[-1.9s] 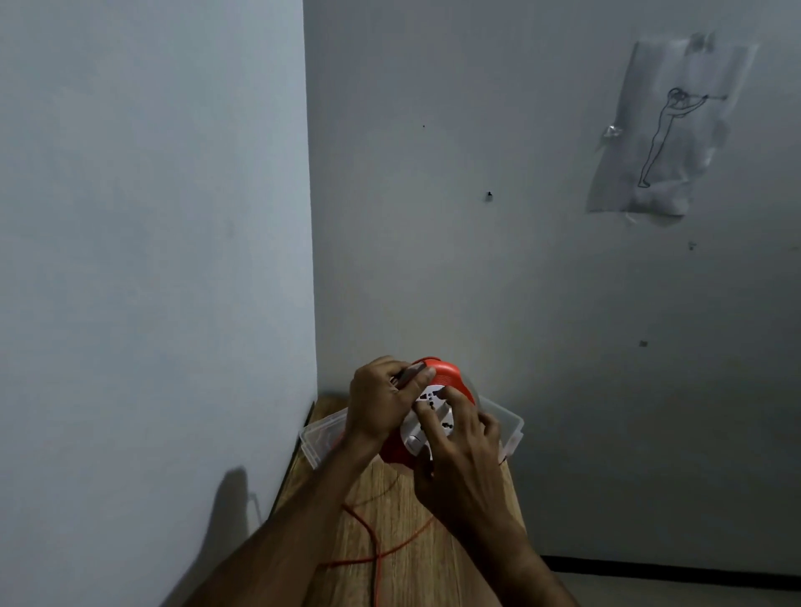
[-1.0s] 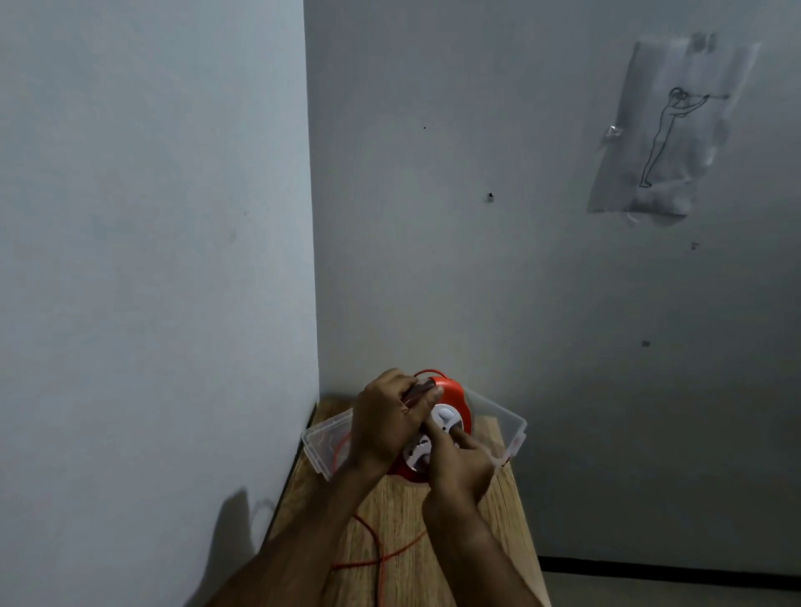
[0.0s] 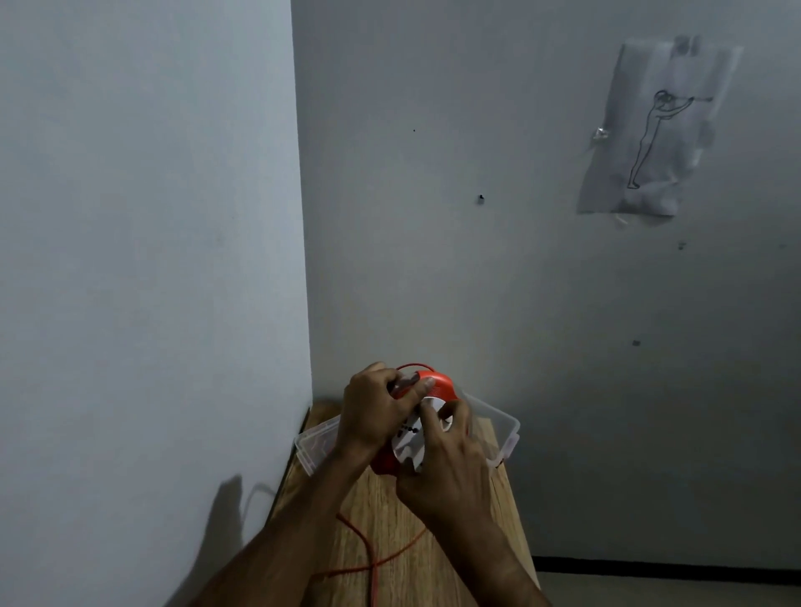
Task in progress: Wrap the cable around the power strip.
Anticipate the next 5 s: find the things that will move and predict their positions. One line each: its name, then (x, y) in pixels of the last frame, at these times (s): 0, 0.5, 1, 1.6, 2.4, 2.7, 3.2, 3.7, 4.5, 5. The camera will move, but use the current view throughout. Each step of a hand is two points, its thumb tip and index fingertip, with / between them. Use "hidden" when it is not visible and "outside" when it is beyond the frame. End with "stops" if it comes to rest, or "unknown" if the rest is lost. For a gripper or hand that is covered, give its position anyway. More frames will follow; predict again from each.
left hand: (430, 379)/(407, 385) (431, 387)/(409, 386) (433, 397)/(410, 389) (420, 383)/(403, 388) (437, 388)/(417, 388) (438, 395)/(419, 387) (416, 384)/(403, 395) (430, 394)/(412, 391) (426, 391)/(408, 388) (416, 371)/(401, 378)
right hand: (383, 466)/(417, 406) (393, 446)/(422, 408) (420, 414)/(416, 437) (416, 472)/(409, 414) (407, 455)/(420, 416) (417, 433)/(442, 429) (408, 462)/(426, 423) (387, 478)/(416, 425) (421, 418)/(430, 441) (394, 443)/(422, 401)

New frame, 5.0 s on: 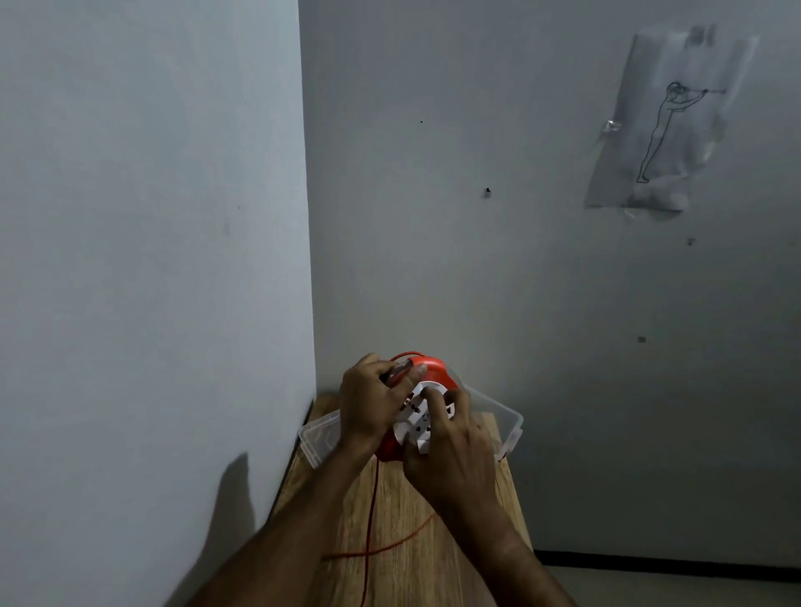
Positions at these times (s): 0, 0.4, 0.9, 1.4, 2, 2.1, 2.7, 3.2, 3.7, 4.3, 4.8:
red and white power strip reel with cable: (423, 411) (424, 408) (428, 413) (419, 415) (423, 415) (424, 414) (421, 424) (415, 421) (417, 424) (425, 427) (419, 421)
left hand: (422, 364)/(406, 371) (429, 363)/(411, 367) (437, 375)/(417, 364) (416, 367)/(402, 377) (423, 372)/(407, 374) (426, 372)/(409, 371) (419, 383)/(402, 387) (413, 374)/(399, 385) (424, 378)/(406, 380) (429, 381)/(412, 382) (410, 371)/(399, 388)
right hand: (399, 435)/(427, 394) (398, 416)/(427, 388) (440, 389)/(427, 424) (418, 436)/(430, 414) (395, 426)/(427, 397) (395, 417)/(426, 395) (424, 410)/(424, 431) (428, 468)/(397, 430) (399, 452)/(405, 416) (419, 414)/(443, 420) (430, 433)/(443, 416)

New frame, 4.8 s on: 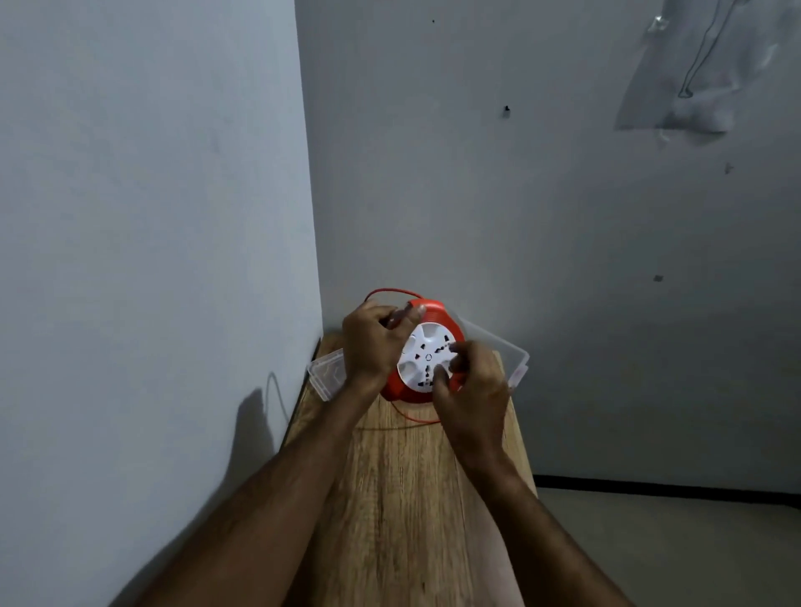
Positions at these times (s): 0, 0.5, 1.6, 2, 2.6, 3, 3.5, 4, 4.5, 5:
red and white power strip reel with cable: (427, 354) (423, 366) (431, 360) (435, 365) (423, 362) (427, 368) (428, 371) (431, 375) (433, 377) (436, 369)
left hand: (419, 304)/(407, 322) (428, 316)/(414, 325) (434, 314)/(418, 321) (443, 321)/(423, 323) (418, 314)/(403, 324) (428, 319)/(410, 329) (429, 327)/(413, 327) (436, 328)/(415, 332) (440, 333)/(416, 332) (433, 325)/(413, 333)
right hand: (438, 366)/(451, 349) (418, 403)/(411, 369) (410, 366)/(436, 335) (434, 349)/(458, 365) (424, 396)/(422, 352) (407, 388)/(430, 351) (407, 392)/(429, 351) (410, 372)/(445, 350) (429, 361)/(456, 370) (438, 370)/(454, 375)

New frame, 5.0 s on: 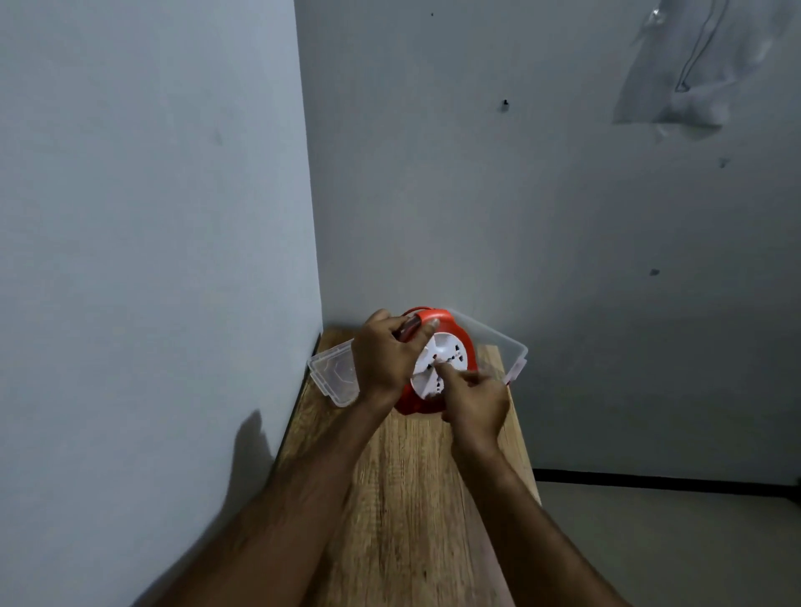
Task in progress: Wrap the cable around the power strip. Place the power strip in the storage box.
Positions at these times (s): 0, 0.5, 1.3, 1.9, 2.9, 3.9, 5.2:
red and white power strip reel with cable: (437, 362) (425, 367) (433, 361) (436, 359) (432, 362) (336, 497) (324, 542)
left hand: (433, 318)/(413, 326) (429, 315)/(412, 330) (436, 314)/(421, 315) (433, 314)/(417, 322) (407, 316)/(402, 339) (301, 466)/(297, 463) (287, 502)/(282, 496)
right hand: (439, 363)/(455, 367) (445, 391)/(411, 368) (422, 393)/(427, 344) (417, 362)/(440, 335) (477, 340)/(492, 328) (366, 472)/(369, 450) (353, 506)/(357, 484)

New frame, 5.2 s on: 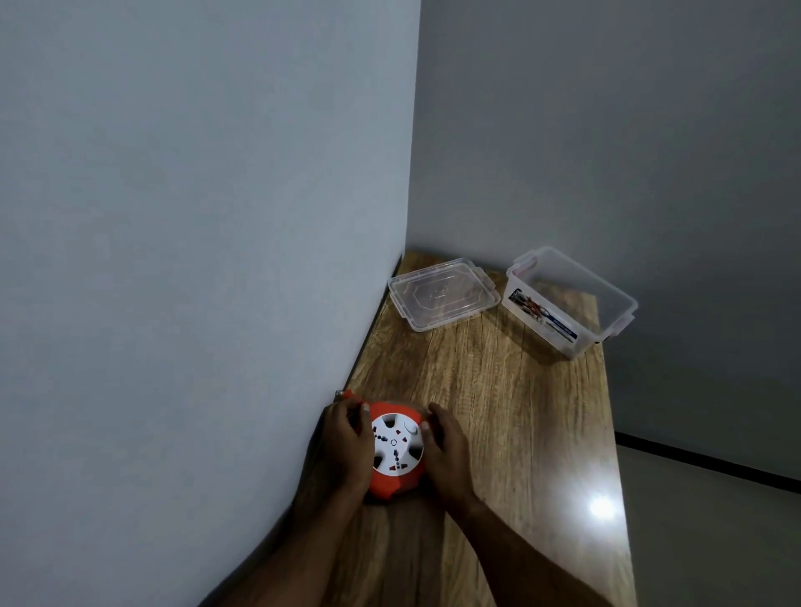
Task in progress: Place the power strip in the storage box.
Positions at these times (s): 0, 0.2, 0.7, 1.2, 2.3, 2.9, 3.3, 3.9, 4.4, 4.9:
red and white power strip reel with cable: (394, 447) (407, 435) stops
clear plastic storage box: (567, 304) (567, 304) (567, 304) (576, 285) (570, 291) (565, 315) (550, 358) (537, 396) (537, 401) (540, 406)
left hand: (365, 406)/(360, 400) (370, 391)/(368, 392) (453, 303)/(450, 298) (514, 258)/(512, 259) (533, 261)/(533, 256) (509, 288)/(512, 282) (490, 327)/(494, 321) (478, 367)/(472, 360) (478, 377)/(472, 361) (437, 347)/(430, 331)
right hand: (424, 423)/(429, 405) (438, 419)/(445, 398) (527, 355)/(533, 336) (595, 299)/(612, 288) (606, 315)/(627, 297) (614, 334)/(626, 306) (604, 372)/(615, 336) (595, 405)/(603, 367) (591, 409)/(602, 373) (569, 369)/(592, 332)

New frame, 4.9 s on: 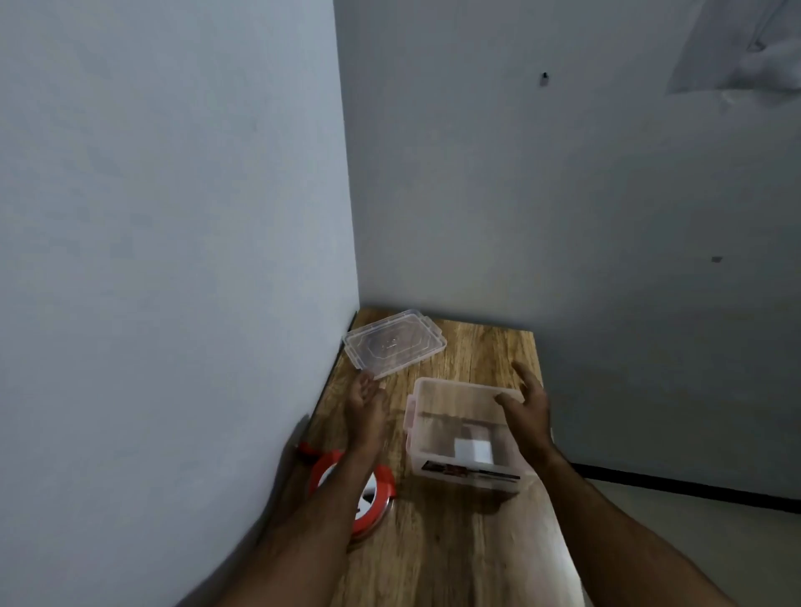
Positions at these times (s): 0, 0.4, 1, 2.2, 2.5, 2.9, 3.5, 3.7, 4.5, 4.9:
red and white power strip reel with cable: (355, 492) (355, 492) (339, 497) (375, 409) (443, 388) (481, 412) (482, 431) stops
left hand: (380, 388)/(374, 375) (332, 418)/(321, 404) (312, 479)/(298, 463) (360, 408)/(325, 394) (430, 389)/(393, 369) (476, 424)/(441, 395) (477, 431)/(474, 423) (482, 430)/(475, 420) (474, 426)/(472, 420) (465, 379)/(466, 381)
right hand: (499, 396)/(516, 361) (418, 410)/(428, 372) (356, 485)/(361, 446) (399, 404)/(412, 360) (467, 386)/(471, 343) (507, 412)/(498, 368) (513, 434)/(496, 389) (509, 430)/(497, 390) (506, 428)/(495, 392) (496, 394)/(487, 360)

